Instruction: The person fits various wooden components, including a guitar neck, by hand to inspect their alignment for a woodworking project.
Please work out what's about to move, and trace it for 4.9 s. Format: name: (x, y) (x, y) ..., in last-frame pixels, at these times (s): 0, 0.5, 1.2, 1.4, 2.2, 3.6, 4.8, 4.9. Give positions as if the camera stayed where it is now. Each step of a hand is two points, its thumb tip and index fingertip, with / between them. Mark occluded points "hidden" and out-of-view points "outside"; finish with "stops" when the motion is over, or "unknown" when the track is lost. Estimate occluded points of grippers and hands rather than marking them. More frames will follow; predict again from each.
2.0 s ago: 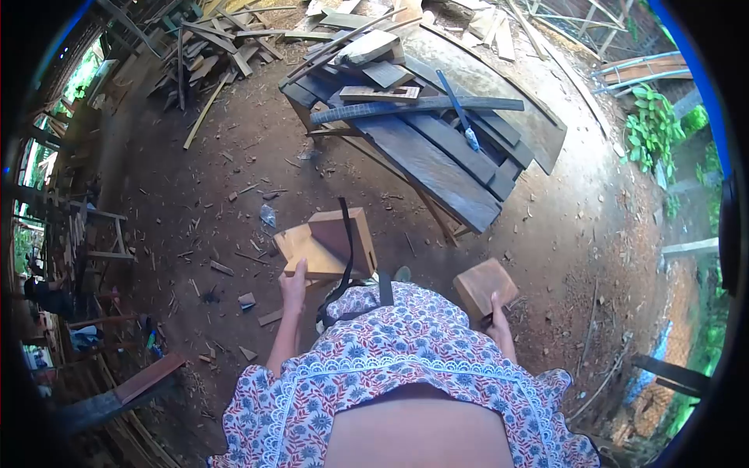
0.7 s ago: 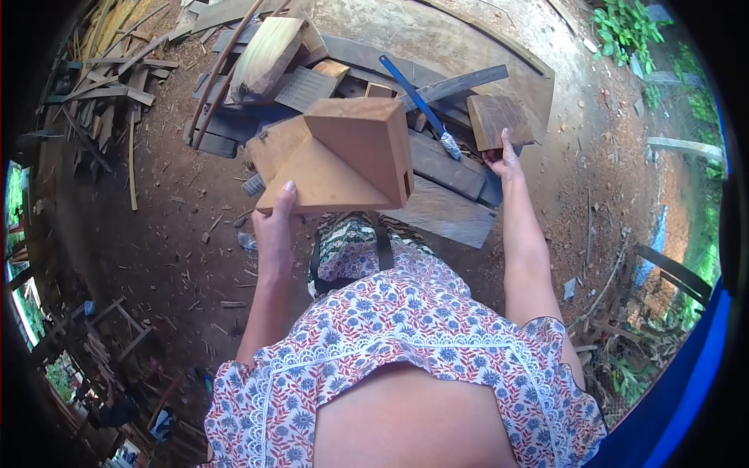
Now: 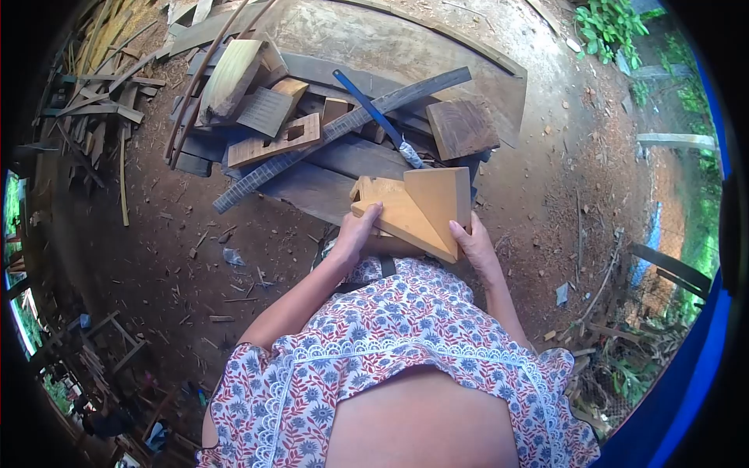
angled wooden corner joint piece: (427, 211) (470, 218) (440, 198) (440, 197) (418, 197) stops
square light wooden block: (372, 197) (348, 209) (329, 211) (325, 212) (214, 202) (323, 188) (330, 181) (323, 183)
sheet of sandpaper: (264, 111) (264, 111) (264, 111) (264, 111) (254, 104) (311, 169) (352, 182) (362, 186)
left hand: (379, 201)/(380, 208) (331, 216)/(337, 215) (312, 223)/(317, 219) (307, 222)/(314, 219) (192, 212)/(209, 213) (279, 161)/(307, 173) (298, 159)/(312, 167) (297, 162)/(308, 167)
right hand: (449, 222)/(453, 210) (496, 229)/(487, 226) (445, 223)/(461, 208) (449, 239)/(466, 218) (260, 126)/(254, 106) (327, 187)/(311, 174) (375, 203)/(354, 184) (383, 204)/(363, 189)

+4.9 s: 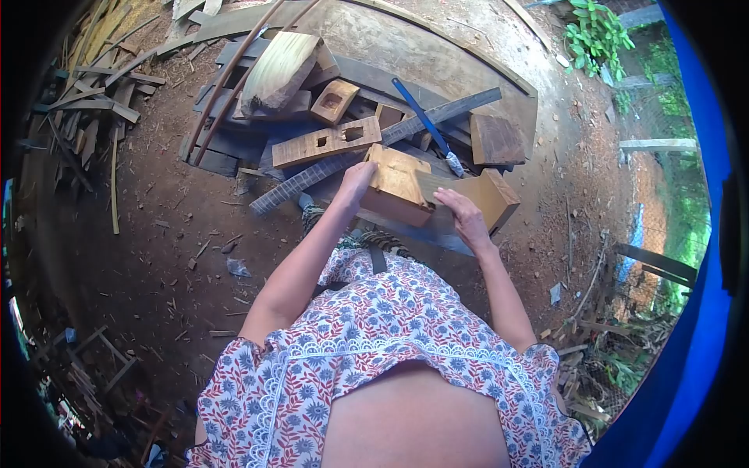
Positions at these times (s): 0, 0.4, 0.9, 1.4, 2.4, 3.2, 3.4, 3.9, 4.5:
square light wooden block: (399, 184) (398, 186) (405, 176) (407, 171) (410, 174) (433, 175) (422, 179) (402, 165) (410, 172)
sheet of sandpaper: (438, 188) (452, 190) (399, 199) (433, 195) (430, 153) (465, 158) (437, 158) (424, 170) (453, 212)
left hand: (376, 162)/(380, 168) (373, 167)/(379, 172) (369, 163)/(383, 179) (397, 166)/(391, 176) (416, 182)/(405, 190) (426, 201)/(417, 203) (422, 205)/(414, 204) (397, 155)/(410, 170) (402, 163)/(403, 169)
right hand: (456, 205)/(440, 191) (462, 194)/(448, 178) (427, 218)/(405, 206) (449, 217)/(431, 202) (451, 176)/(435, 159) (480, 173)/(467, 158) (468, 176)/(452, 164) (439, 195)/(424, 175) (466, 233)/(448, 217)

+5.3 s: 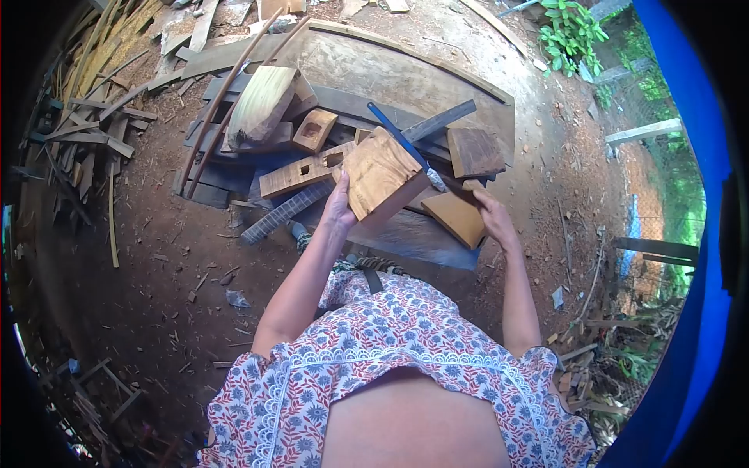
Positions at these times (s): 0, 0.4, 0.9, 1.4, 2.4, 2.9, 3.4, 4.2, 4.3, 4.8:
square light wooden block: (384, 175) (394, 195) (394, 203) (405, 186) (411, 190) (404, 186) (401, 186) (403, 185) (403, 185) (380, 181)
sheet of sandpaper: (473, 187) (451, 152) (418, 152) (466, 178) (485, 176) (426, 201) (424, 183) (433, 202) (419, 209) (417, 167)
left hand: (344, 170)/(361, 168) (365, 181)/(388, 181) (369, 186)/(392, 190) (368, 174)/(383, 176) (379, 187)/(389, 185) (420, 192)/(406, 172) (415, 226)/(412, 206) (421, 217)/(403, 205) (412, 185)/(395, 188) (368, 174)/(371, 171)
right hand: (476, 207)/(464, 192) (472, 177)/(458, 156) (449, 171)/(436, 153) (479, 209)/(474, 188) (484, 201)/(479, 177) (429, 206)/(424, 189) (445, 202)/(426, 186) (447, 218)/(442, 194) (430, 229)/(422, 206) (421, 195)/(423, 167)

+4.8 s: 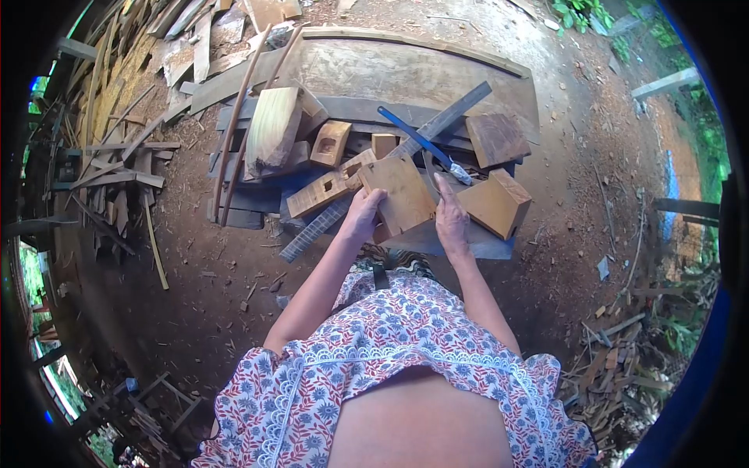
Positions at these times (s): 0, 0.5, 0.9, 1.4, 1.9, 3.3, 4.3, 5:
square light wooden block: (398, 193) (300, 156) (312, 159) (312, 159) (317, 161) (312, 155) (292, 156) (313, 157)
sheet of sandpaper: (432, 174) (323, 148) (366, 150) (344, 154) (376, 136) (360, 113) (414, 152) (345, 148)
left hand: (384, 189)/(388, 183) (289, 162)/(298, 150) (296, 164)/(305, 156) (299, 165)/(306, 156) (304, 171)/(312, 161) (312, 187)/(318, 182) (266, 162)/(280, 154) (302, 172)/(312, 169)
right hand: (440, 202)/(438, 174) (351, 156)/(325, 145) (389, 160)/(364, 145) (382, 155)/(354, 139) (398, 148)/(373, 132) (386, 114)/(368, 104) (418, 168)/(422, 162) (361, 155)/(343, 147)

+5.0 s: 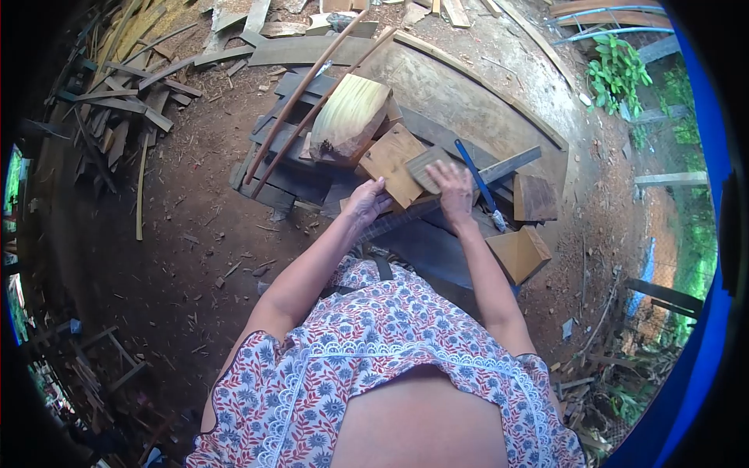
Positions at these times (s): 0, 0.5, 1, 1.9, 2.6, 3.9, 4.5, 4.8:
square light wooden block: (396, 165) (393, 166) (399, 164) (402, 156) (389, 163) (381, 190) (393, 176) (402, 177)
sheet of sandpaper: (431, 168) (407, 157) (435, 145) (496, 157) (431, 144) (409, 166) (420, 160) (452, 168)
left hand: (382, 176)/(388, 176) (356, 166)/(385, 175) (352, 165)/(383, 173) (380, 161)/(387, 161) (358, 176)/(370, 174) (372, 187)/(372, 186) (383, 205)/(380, 202) (386, 205)/(384, 199)
right hand: (444, 181)/(429, 167) (424, 164)/(406, 151) (444, 154)/(432, 134) (496, 178)/(497, 153) (446, 163)/(431, 141) (432, 182)/(411, 161) (440, 178)/(422, 153) (459, 179)/(450, 154)

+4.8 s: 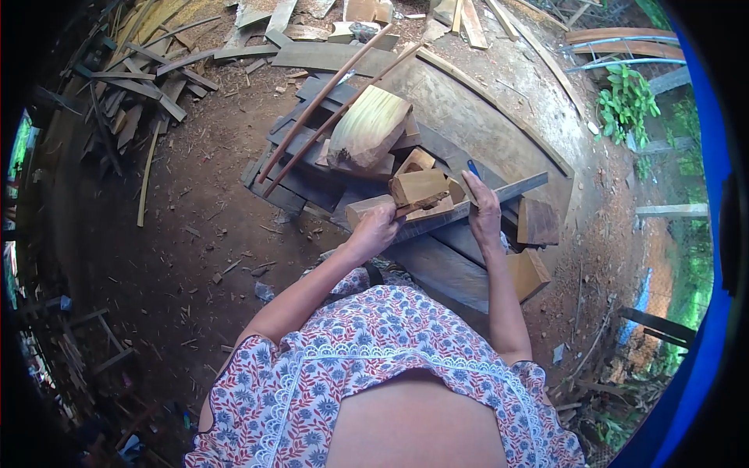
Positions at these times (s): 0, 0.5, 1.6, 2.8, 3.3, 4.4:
square light wooden block: (419, 192) hidden (437, 198) (406, 185) (405, 182) (419, 183)
sheet of sandpaper: (466, 187) (435, 198) (481, 194) (460, 227) (470, 221) (449, 196)
left hand: (402, 217)/(400, 211) (413, 219)/(412, 215) (409, 222)/(416, 211) (376, 169)/(385, 171) (369, 170)/(384, 172) (383, 187)/(396, 187)
right hand: (471, 198)/(465, 174) (448, 216)/(435, 197) (481, 214)/(480, 189) (470, 233)/(463, 217) (485, 237)/(476, 216) (462, 217)/(451, 199)

